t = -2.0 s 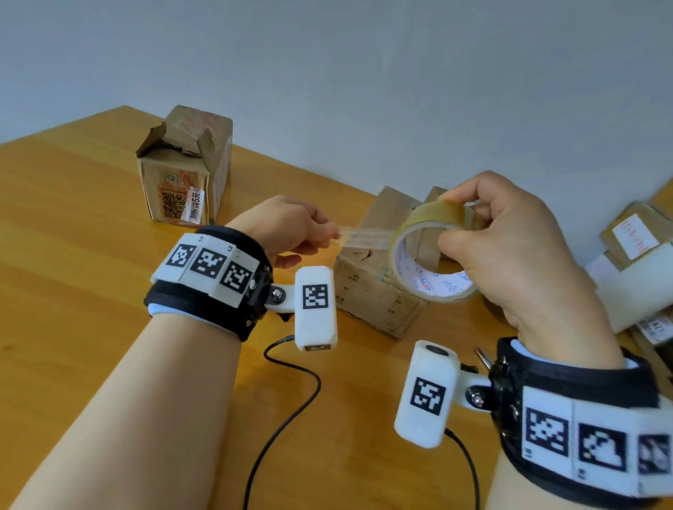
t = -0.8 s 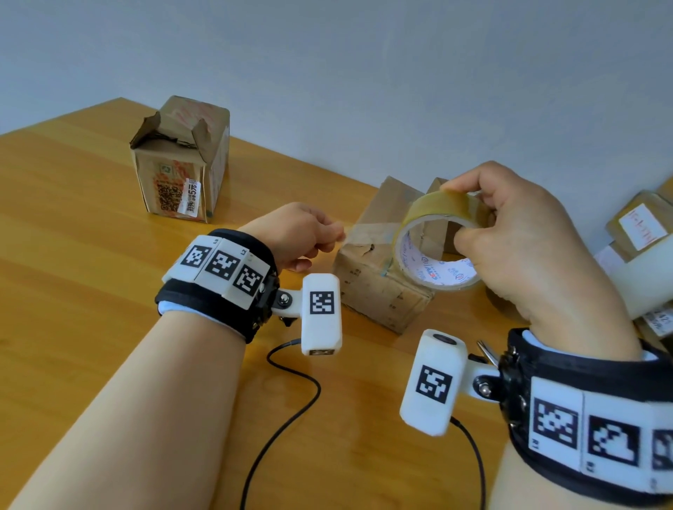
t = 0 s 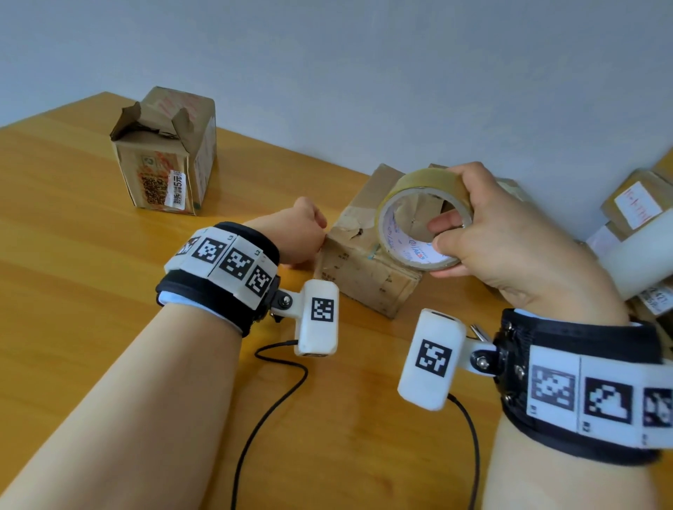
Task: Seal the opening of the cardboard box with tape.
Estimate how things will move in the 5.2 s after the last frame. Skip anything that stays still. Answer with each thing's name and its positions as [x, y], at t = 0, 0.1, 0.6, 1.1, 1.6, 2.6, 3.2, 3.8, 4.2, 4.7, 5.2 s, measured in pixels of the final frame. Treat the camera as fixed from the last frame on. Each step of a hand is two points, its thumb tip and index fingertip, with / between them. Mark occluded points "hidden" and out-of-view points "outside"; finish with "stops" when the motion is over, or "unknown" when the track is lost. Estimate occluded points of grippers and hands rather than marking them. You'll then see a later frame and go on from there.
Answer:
yellowish clear tape roll: [424, 219] [425, 218] [408, 204] [412, 206] [413, 204] [423, 205] [424, 200] [425, 198] [418, 195] [427, 191] [414, 191]
long brown cardboard box: [373, 244] [373, 244] [366, 240] [369, 241] [373, 242] [390, 244] [389, 238] [395, 231] [378, 226] [373, 221] [372, 219]
left hand: [321, 232]/[322, 225] [316, 212]/[323, 203] [344, 236]/[354, 192] [339, 225]/[365, 196] [333, 218]/[377, 206] [364, 256]/[382, 226] [367, 243]/[373, 182] [363, 232]/[373, 217] [371, 212]/[368, 191] [370, 220]/[353, 236] [377, 218]/[351, 243]
right hand: [436, 236]/[428, 178] [436, 232]/[431, 176] [406, 232]/[418, 190] [408, 234]/[422, 200] [409, 230]/[421, 200] [428, 232]/[427, 208] [438, 221]/[449, 187] [433, 222]/[448, 188] [419, 217]/[428, 207] [426, 215]/[428, 211] [421, 217]/[429, 210]

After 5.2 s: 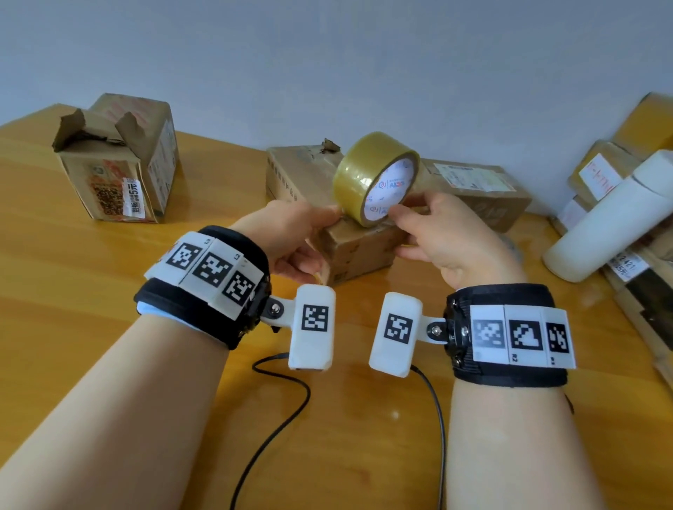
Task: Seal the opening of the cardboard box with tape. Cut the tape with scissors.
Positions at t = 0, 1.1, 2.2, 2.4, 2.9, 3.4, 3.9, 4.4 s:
yellowish clear tape roll: [376, 179] [366, 180] [383, 168] [382, 167] [385, 171] [385, 171] [385, 171] [388, 164]
long brown cardboard box: [336, 210] [296, 218] [300, 218] [300, 218] [309, 215] stops
black-handled scissors: hidden hidden hidden hidden [467, 330] [472, 346] [427, 302] [483, 241]
left hand: [340, 209]/[319, 237] [362, 276]/[359, 204] [342, 232]/[354, 191] [342, 228]/[357, 216] [346, 188]/[358, 174] [342, 193]/[348, 203] [337, 188]/[348, 182] [381, 199]/[374, 173]
right hand: [386, 205]/[395, 197] [349, 223]/[359, 212] [367, 180]/[362, 179] [374, 176]/[368, 177] [434, 223]/[423, 220] [451, 330]/[455, 315] [428, 319]/[434, 304] [467, 286]/[475, 236]

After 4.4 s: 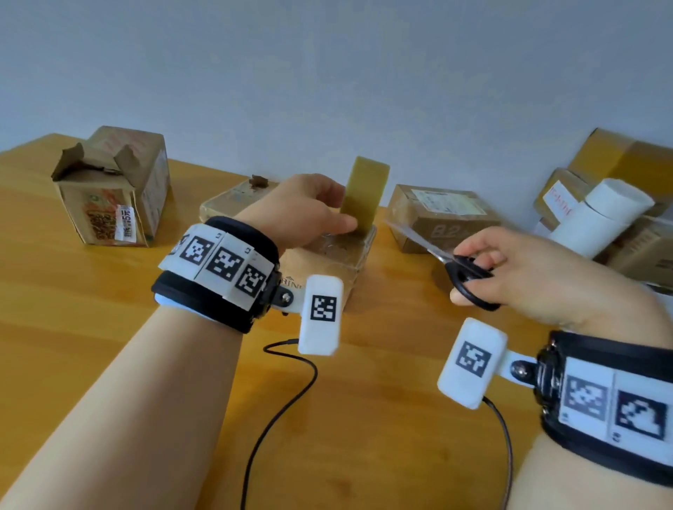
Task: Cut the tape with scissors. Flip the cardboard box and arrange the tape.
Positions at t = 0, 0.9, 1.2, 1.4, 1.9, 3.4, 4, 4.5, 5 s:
yellowish clear tape roll: [365, 193] [368, 188] [368, 189] [368, 188] [357, 170] [360, 168] [382, 157] [369, 155] [390, 151]
black-handled scissors: [450, 262] [415, 251] [409, 250] [409, 250] [411, 252] [409, 292] [407, 301] stops
left hand: [359, 224]/[353, 201] [351, 220]/[359, 205] [351, 219]/[359, 205] [353, 218]/[360, 205] [347, 201]/[355, 191] [353, 194]/[360, 185] [379, 195]/[384, 189] [374, 190]/[365, 179] [382, 177]/[379, 173]
right hand: [439, 303]/[445, 257] [410, 286]/[413, 248] [407, 281]/[406, 246] [410, 278]/[406, 247] [414, 270]/[407, 244] [414, 300]/[417, 280] [402, 196]/[403, 200] [391, 205]/[392, 213] [413, 183]/[419, 203]

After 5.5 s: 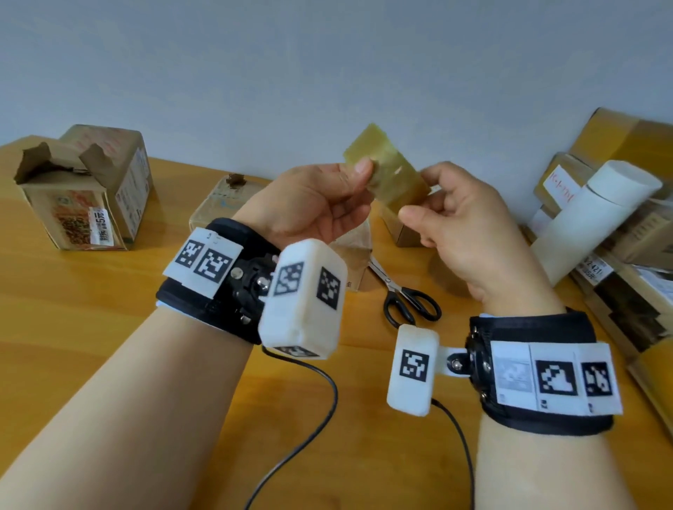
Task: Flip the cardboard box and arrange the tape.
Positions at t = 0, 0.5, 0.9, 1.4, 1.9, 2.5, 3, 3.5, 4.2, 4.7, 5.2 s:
yellowish clear tape roll: [386, 168] [439, 242] [420, 237] stops
long brown cardboard box: [284, 230] [284, 231] [287, 234] [289, 235] [293, 234] [323, 231] [323, 236] [321, 234] [309, 230] stops
left hand: [368, 161]/[374, 172] [343, 216]/[314, 190] [340, 234]/[313, 186] [347, 234]/[349, 220] [263, 204]/[280, 165] [271, 230]/[265, 192] [292, 238]/[277, 248] [287, 235]/[281, 249] [306, 252]/[303, 230] [302, 262]/[306, 232] [312, 244]/[307, 229]
right hand: [400, 206]/[401, 185] [455, 242]/[442, 219] [382, 270]/[336, 214] [371, 278]/[349, 206] [358, 259]/[349, 212] [341, 256]/[342, 208] [331, 252]/[342, 209] [342, 253]/[339, 213] [332, 240]/[328, 216] [335, 245]/[324, 225] [335, 255]/[310, 238]

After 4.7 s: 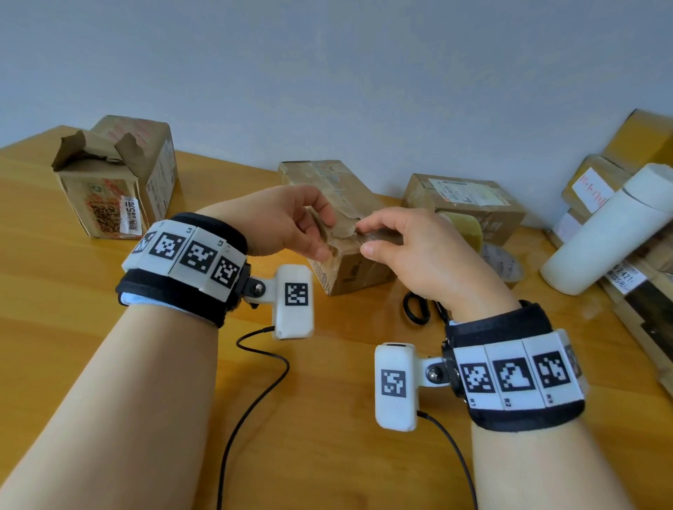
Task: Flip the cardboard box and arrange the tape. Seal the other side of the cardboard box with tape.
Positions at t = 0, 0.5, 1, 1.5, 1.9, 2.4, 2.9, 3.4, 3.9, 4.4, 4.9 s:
yellowish clear tape roll: [457, 236] [457, 236] [457, 236] [457, 236] [457, 236] [457, 236] [457, 236] [455, 240] [453, 243] [468, 196] [451, 154]
long brown cardboard box: [339, 225] [338, 226] [340, 227] [343, 227] [342, 227] [343, 227] [357, 226] [355, 231] stops
left hand: [328, 257]/[333, 228] [339, 240]/[334, 224] [331, 231]/[335, 225] [338, 235]/[332, 233] [336, 235]/[328, 231] [331, 232]/[332, 228] [313, 219]/[322, 217] [288, 195]/[309, 202] [298, 194]/[312, 189] [311, 183]/[329, 173] [404, 210]/[393, 181]
right hand: [362, 241]/[352, 221] [363, 252]/[339, 233] [372, 251]/[335, 228] [372, 253]/[340, 229] [377, 253]/[339, 225] [376, 255]/[333, 222] [383, 234]/[358, 202] [410, 215]/[389, 196] [471, 250]/[481, 206] [489, 200]/[497, 170] [485, 154]/[505, 123]

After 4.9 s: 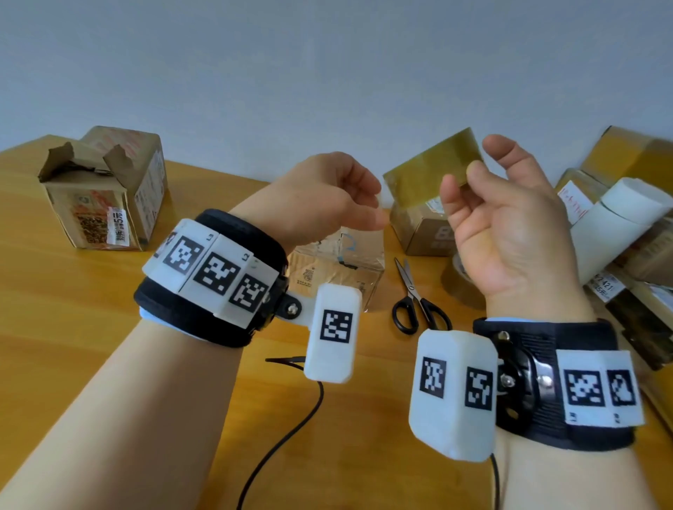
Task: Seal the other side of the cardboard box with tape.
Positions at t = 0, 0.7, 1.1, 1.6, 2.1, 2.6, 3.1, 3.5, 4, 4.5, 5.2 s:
yellowish clear tape roll: [433, 170] [408, 158] [420, 165] [428, 166] [407, 193] [399, 194] [384, 224] [392, 215] [373, 195] [359, 178] [338, 171]
left hand: [390, 222]/[380, 194] [358, 155]/[355, 160] [372, 159]/[373, 162] [371, 165]/[376, 142] [391, 165]/[377, 169] [370, 149]/[352, 160] [349, 155]/[339, 165] [375, 166]/[347, 169] [336, 145]/[307, 142] [305, 162]/[292, 158] [276, 186]/[275, 185]
right hand: [467, 169]/[486, 140] [446, 170]/[461, 123] [405, 182]/[487, 82] [420, 189]/[434, 133] [411, 205]/[408, 148] [377, 220]/[412, 112] [361, 214]/[359, 174] [371, 215]/[366, 166] [364, 214]/[398, 184] [371, 196]/[396, 151] [370, 168]/[375, 164]

